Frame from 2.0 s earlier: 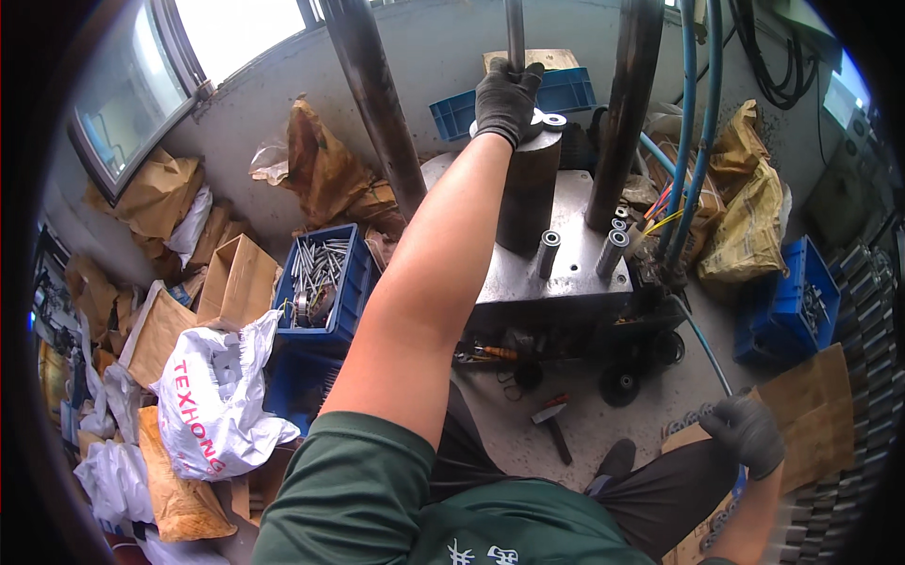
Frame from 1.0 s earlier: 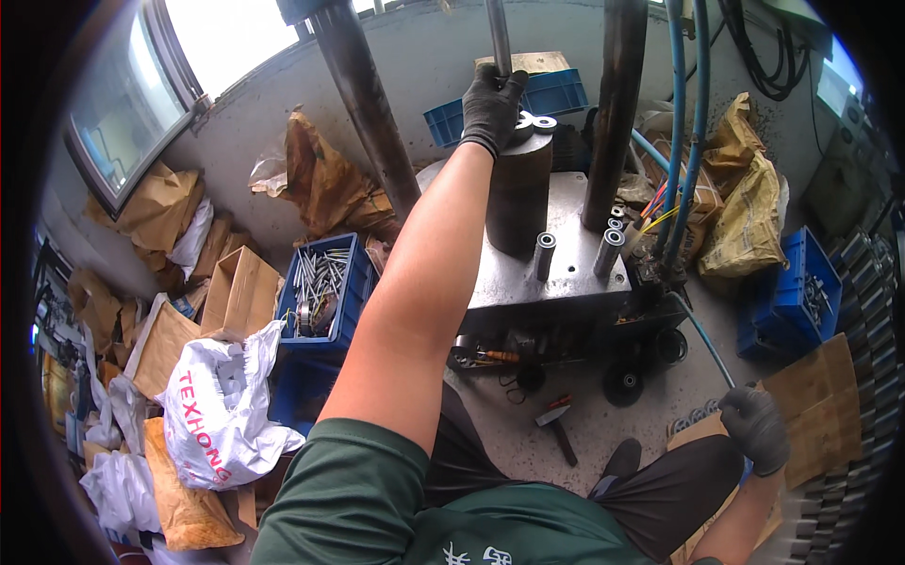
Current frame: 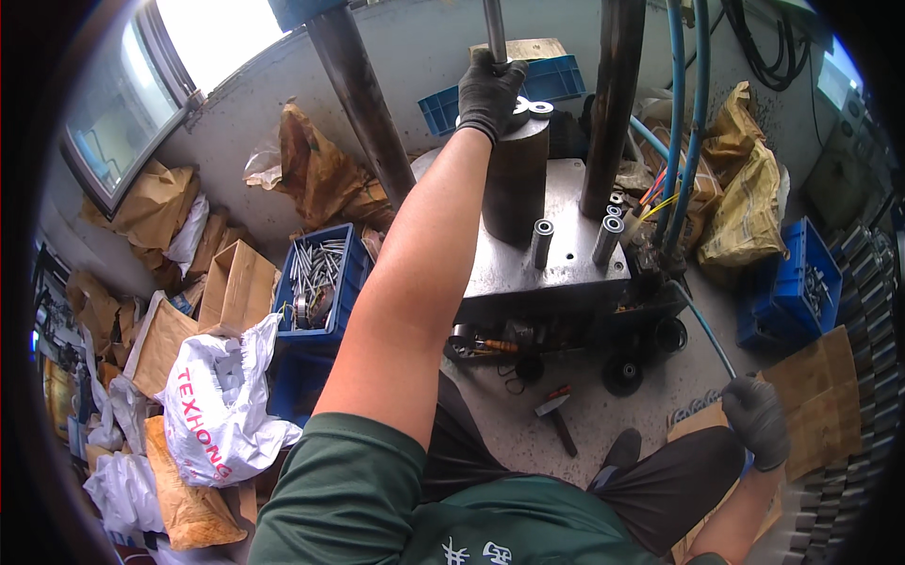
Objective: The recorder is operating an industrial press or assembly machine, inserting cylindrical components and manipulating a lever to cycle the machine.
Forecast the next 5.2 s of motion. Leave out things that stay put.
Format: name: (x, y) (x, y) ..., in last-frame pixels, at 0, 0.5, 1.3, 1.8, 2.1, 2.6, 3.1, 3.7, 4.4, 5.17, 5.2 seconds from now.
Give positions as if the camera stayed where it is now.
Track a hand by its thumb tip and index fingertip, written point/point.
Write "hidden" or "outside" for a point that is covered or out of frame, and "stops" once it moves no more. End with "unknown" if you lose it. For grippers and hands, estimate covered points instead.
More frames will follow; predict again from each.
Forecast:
press lever with ball knob: (714, 343) (734, 271) (716, 344) (717, 332) (716, 331) (716, 334) (715, 326) (715, 330) (721, 324) (757, 253) (755, 254)
steel sleeve tube: (495, 31) (494, 41) (494, 47) (495, 49) (495, 51) (496, 57) (497, 58) (497, 56) (484, 32) (452, 34) (452, 33)
left hand: (523, 69)/(505, 65) (523, 73)/(507, 68) (486, 67)/(499, 59) (486, 66)/(499, 62) (483, 67)/(495, 61) (497, 69)/(496, 67) (498, 66)/(500, 71) (484, 62)/(506, 68) (495, 68)/(499, 74) (475, 74)/(478, 68) (476, 76)/(479, 68)
right hand: (727, 398)/(727, 393) (800, 218)/(799, 205) (724, 408)/(723, 401) (737, 394)/(734, 379) (736, 391)/(733, 377) (731, 399)/(731, 392) (739, 383)/(734, 372) (735, 391)/(731, 376) (743, 374)/(742, 359) (765, 155)/(764, 157) (762, 155)/(762, 157)

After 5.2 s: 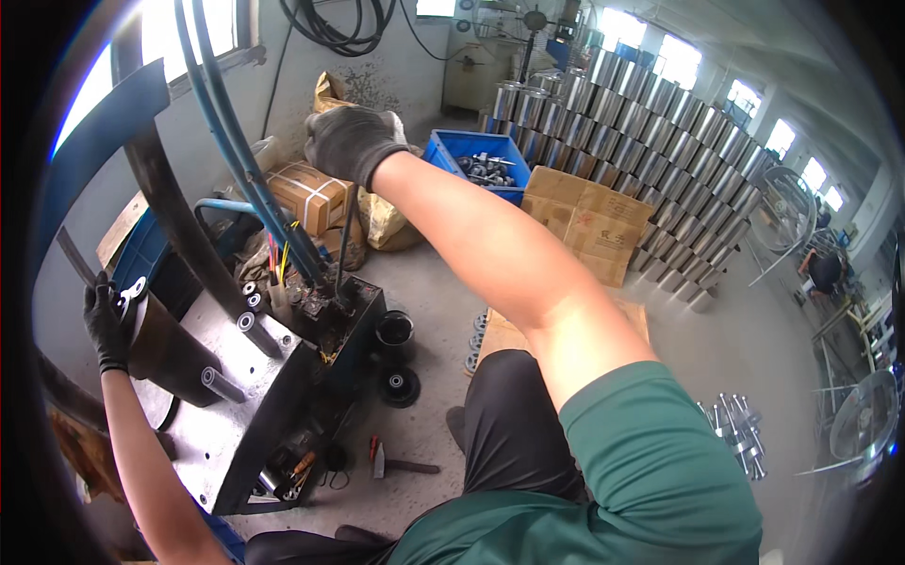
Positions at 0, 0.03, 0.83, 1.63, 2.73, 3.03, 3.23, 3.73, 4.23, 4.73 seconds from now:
press lever with ball knob: (345, 233) (346, 234) (349, 235) (310, 339) (247, 412) (247, 412) (247, 412) (247, 412) (247, 412) (311, 338)
steel shaft with gear wheel: hidden hidden hidden (117, 274) (126, 274) (127, 276) (126, 281) (109, 291) (117, 270) (112, 274)
steel sleeve tube: (76, 257) (76, 257) (80, 262) (92, 234) (96, 232) (97, 232) (94, 235) (60, 327) (64, 245) (58, 263)
small ball bearing: hidden hidden hidden hidden (174, 302) (145, 276) (142, 278) (146, 279) (139, 295) (139, 297)
left hand: (105, 281)/(105, 271) (107, 282)/(106, 270) (99, 291)/(93, 279) (110, 254)/(111, 264) (126, 271)/(118, 269) (129, 272)/(121, 274) (126, 273)/(118, 275) (95, 284)/(88, 287) (109, 253)/(103, 254) (106, 262)/(103, 268)
right hand: (312, 141)/(318, 141) (312, 143)/(318, 142) (323, 142)/(329, 140) (401, 283)/(379, 274) (181, 316)/(178, 305) (148, 281)/(146, 265) (144, 286)/(145, 272) (139, 297)/(139, 265) (214, 296)/(197, 297) (402, 279)/(397, 273)

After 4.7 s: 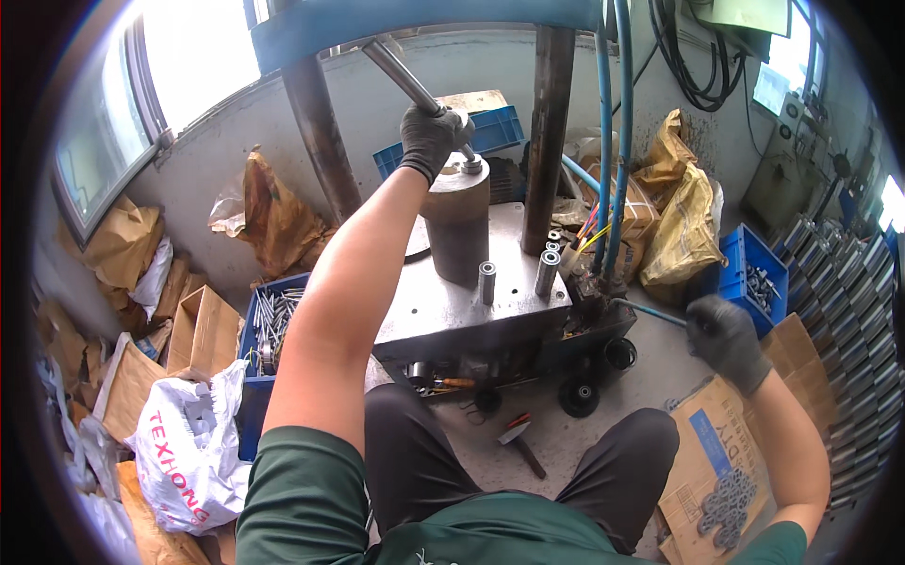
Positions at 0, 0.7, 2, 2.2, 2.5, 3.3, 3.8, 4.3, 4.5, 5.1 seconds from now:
press lever with ball knob: (662, 315) (668, 258) (644, 305) (644, 307) (648, 306) (653, 335) (654, 335) (662, 263) (661, 281) (654, 334)
steel sleeve tube: (403, 78) (402, 72) (463, 59) (460, 60) (460, 55) (462, 56) (462, 59) (464, 62) (464, 64) (463, 55)
left hand: (457, 117)/(451, 119) (457, 111)/(446, 115) (483, 112)/(467, 103) (483, 113)/(467, 102) (483, 115)/(469, 108) (482, 105)/(468, 99) stops
right hand: (691, 325)/(690, 318) (667, 171)/(678, 168) (686, 337)/(673, 325) (685, 343)/(673, 333) (684, 347)/(675, 334) (678, 400)/(677, 395) (681, 393)/(677, 386) (707, 184)/(706, 178) (710, 226)/(710, 205) (682, 393)/(678, 390)

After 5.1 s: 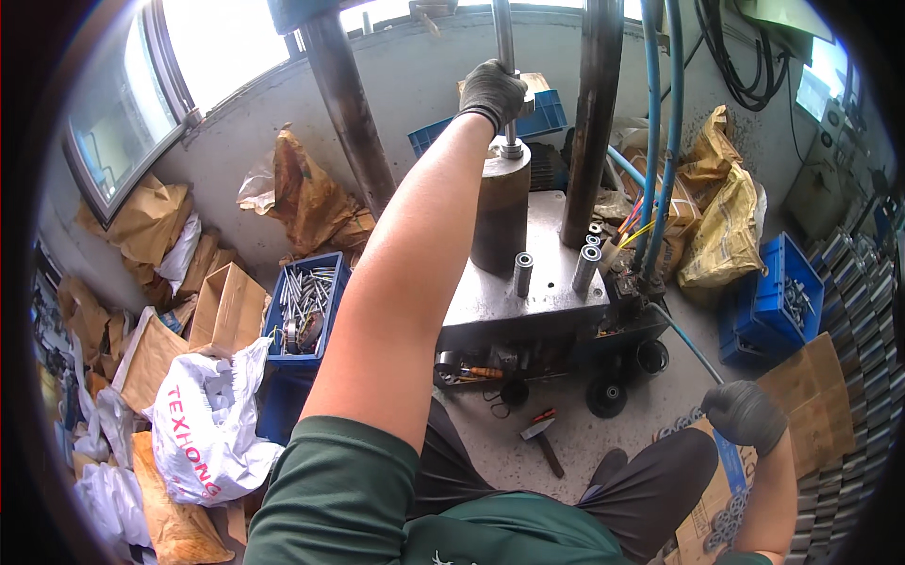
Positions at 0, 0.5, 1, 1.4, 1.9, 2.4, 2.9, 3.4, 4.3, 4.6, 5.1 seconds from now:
press lever with ball knob: (694, 349) (694, 346) (695, 347) (695, 346) (696, 347) (714, 287) (714, 268) (703, 318) (715, 331) stops
steel shaft with gear wheel: (515, 106) (515, 105) (514, 106) (514, 107) (515, 108) (513, 107) (513, 113) (512, 303) (520, 341) (540, 383) (583, 388)
steel sleeve tube: (503, 34) (503, 36) (502, 38) (501, 40) (502, 41) (499, 43) (483, 45) (435, 250) (472, 276) stops
small ball bearing: (512, 150) (512, 150) (511, 150) (511, 149) (512, 150) (510, 149) (510, 149) (549, 337) (543, 378) (561, 427) hidden
left hand: (521, 84)/(512, 80) (520, 83)/(513, 80) (518, 83)/(511, 80) (521, 85)/(511, 81) (520, 84)/(512, 82) (522, 87)/(509, 84) (516, 98)/(512, 95) (502, 277)/(503, 262) (495, 294)/(520, 311) (527, 337)/(530, 358) (531, 364)/(552, 376)
right hand: (713, 409)/(709, 406) (719, 402)/(709, 393) (713, 408)/(708, 398) (717, 399)/(710, 387) (715, 406)/(708, 396) (770, 217)/(766, 207) (739, 172)/(753, 186) (742, 296)/(747, 289) (576, 376)/(571, 373) (565, 384)/(547, 395) (593, 387)/(596, 384)

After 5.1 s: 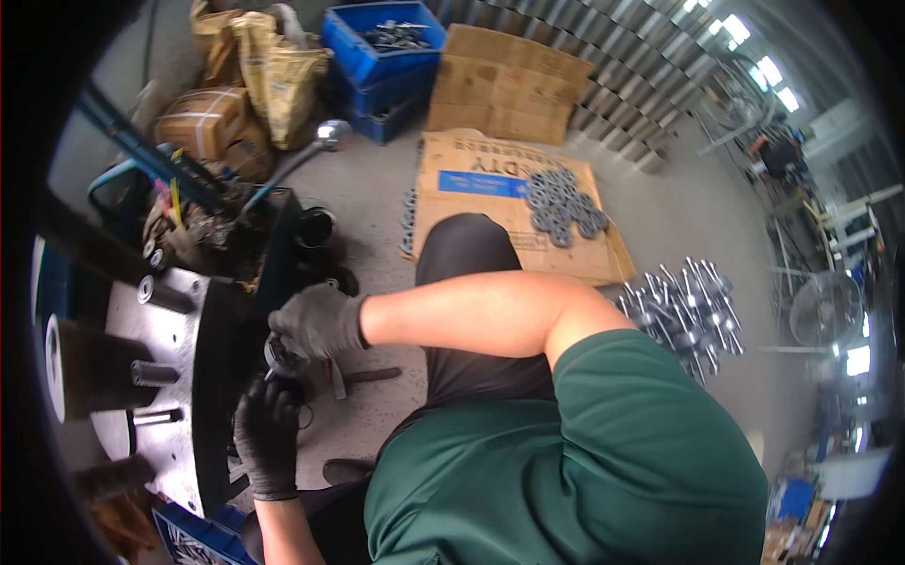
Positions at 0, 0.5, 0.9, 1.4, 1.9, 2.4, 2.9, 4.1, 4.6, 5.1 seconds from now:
steel shaft with gear wheel: (284, 353) (399, 266) (605, 146) (711, 263) (699, 300) (697, 292) hidden hidden hidden hidden
left hand: (244, 401)/(261, 382) (260, 365)/(272, 350) (273, 306)/(280, 300) (283, 303)/(293, 296) (276, 308)/(286, 297) (275, 307)/(284, 295) (222, 311)/(225, 295) (425, 518)/(418, 523) (415, 501)/(402, 508) (414, 503)/(400, 511)
right hand: (287, 342)/(287, 333) (405, 264)/(394, 253) (617, 134)/(632, 106) (703, 257)/(695, 226) (689, 280)/(696, 269) (689, 285)/(688, 284) (656, 215)/(645, 204) (305, 233)/(303, 234) (333, 200)/(333, 199) (341, 200)/(340, 199)

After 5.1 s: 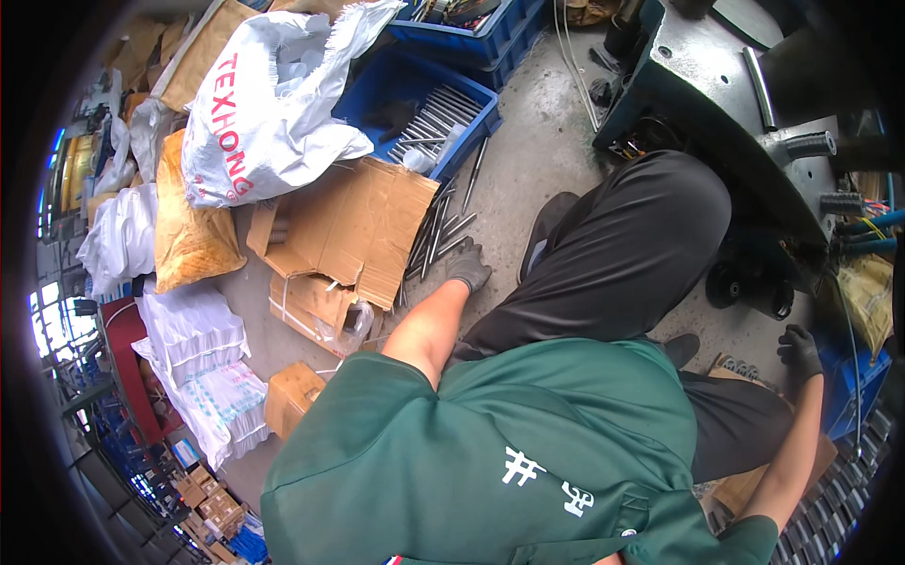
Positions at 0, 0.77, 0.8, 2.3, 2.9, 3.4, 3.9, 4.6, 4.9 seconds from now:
bare steel shaft: hidden hidden hidden (480, 167) (653, 21) (743, 59) (758, 62) (811, 213) (815, 233)
small ball bearing: hidden hidden hidden (859, 202) (859, 202) (859, 202) (853, 197) (863, 234) (862, 255)
left hand: (488, 268)/(477, 244) (463, 248)/(460, 228) (464, 248)/(460, 227) (482, 196)/(477, 186) outside (756, 26)/(746, 5) (756, 105)/(754, 100) (785, 216)/(782, 209) (791, 230)/(795, 215)
right hand: (788, 331)/(786, 325) (790, 338)/(787, 332) (790, 337)/(787, 331) (779, 338)/(778, 333) (852, 223)/(855, 219) (844, 210)/(856, 195) (839, 206)/(850, 195) (855, 238)/(856, 219) (857, 265)/(859, 245)

